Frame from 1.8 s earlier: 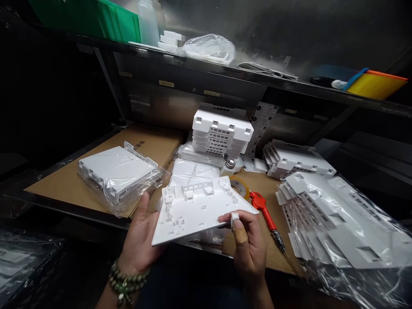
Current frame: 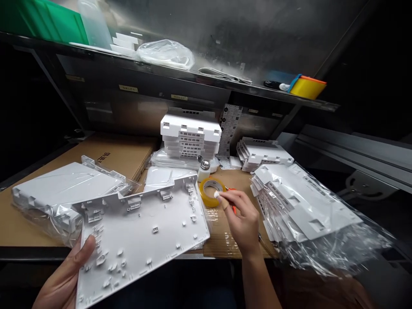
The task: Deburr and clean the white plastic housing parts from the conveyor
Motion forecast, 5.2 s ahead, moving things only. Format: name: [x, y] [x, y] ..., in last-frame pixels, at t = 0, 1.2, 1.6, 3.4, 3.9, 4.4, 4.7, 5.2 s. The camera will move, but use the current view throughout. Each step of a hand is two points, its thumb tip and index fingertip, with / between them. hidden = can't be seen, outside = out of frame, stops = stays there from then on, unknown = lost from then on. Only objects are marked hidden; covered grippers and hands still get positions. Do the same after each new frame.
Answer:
white plastic housing: [142, 236] [151, 251] [149, 260] outside outside [160, 286] [234, 244] [250, 241]
small white wipe: [217, 196] [159, 213] [146, 214] [213, 193] stops
red air blow gun: [233, 197] [233, 197] [233, 197] hidden [236, 239] [254, 217] stops
left hand: [88, 239]/[103, 225] [131, 245]/[115, 223] [141, 243]/[136, 221] outside unknown
right hand: [221, 199]/[216, 194] [164, 220]/[156, 215] [151, 225]/[141, 218] unknown

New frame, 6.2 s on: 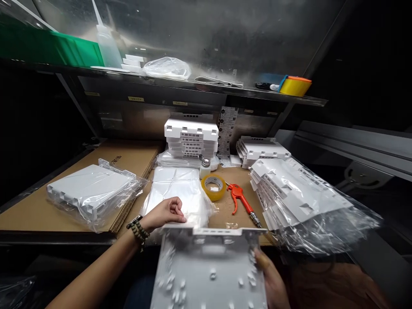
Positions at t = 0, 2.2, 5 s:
white plastic housing: [209, 270] hidden [93, 184]
clear plastic bag: [179, 202] hidden [97, 190]

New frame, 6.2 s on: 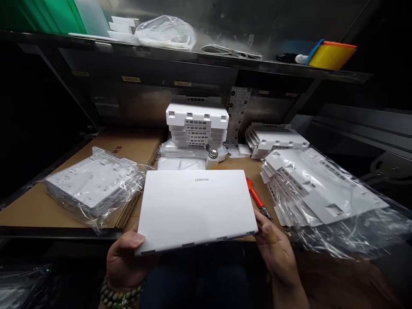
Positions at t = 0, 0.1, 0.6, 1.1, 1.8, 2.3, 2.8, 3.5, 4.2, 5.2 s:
white plastic housing: [196, 209] [195, 208] [193, 211] [185, 217] [182, 218] [169, 207] [168, 205] [169, 204] [169, 208] [180, 196]
small white wipe: [223, 182] [223, 182] [223, 182] [223, 182] [223, 182] [220, 176] [215, 151] [176, 197] [191, 191] [202, 210]
left hand: [141, 237]/[155, 199] [139, 237]/[154, 199] [138, 238]/[141, 231] [169, 220]/[166, 213] [162, 226]/[165, 218] [165, 222]/[163, 211] [167, 221]/[166, 209] [169, 221]/[171, 208] [167, 228]/[173, 217] unknown
right hand: [260, 222]/[249, 206] [258, 225]/[246, 209] [251, 228]/[245, 209] [245, 221]/[240, 208] [245, 206]/[239, 193] [215, 176]/[218, 174] [216, 151]/[216, 150] [184, 196]/[178, 195] [193, 195]/[186, 195] [205, 210]/[200, 202]

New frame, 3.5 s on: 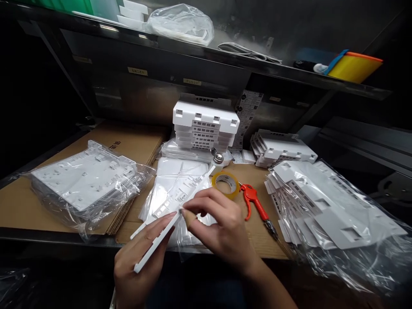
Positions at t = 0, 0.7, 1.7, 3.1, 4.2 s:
white plastic housing: [171, 215] [171, 219] [187, 210] [156, 203] [167, 242]
small white wipe: [182, 210] [199, 203] [212, 231] [233, 210] [232, 190]
left hand: [168, 234]/[174, 221] [166, 243]/[175, 232] unknown
right hand: [191, 210]/[185, 209] [201, 209]/[194, 209] [216, 230]/[210, 219] [236, 217]/[231, 209] [236, 192]/[230, 186]

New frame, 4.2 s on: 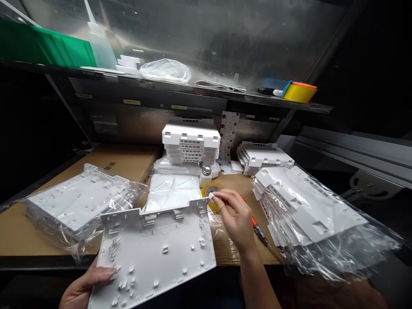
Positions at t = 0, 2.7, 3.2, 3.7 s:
white plastic housing: [158, 253] outside hidden hidden
red air blow gun: [252, 219] hidden [234, 241] [240, 211]
left hand: [110, 263]/[113, 261] outside unknown

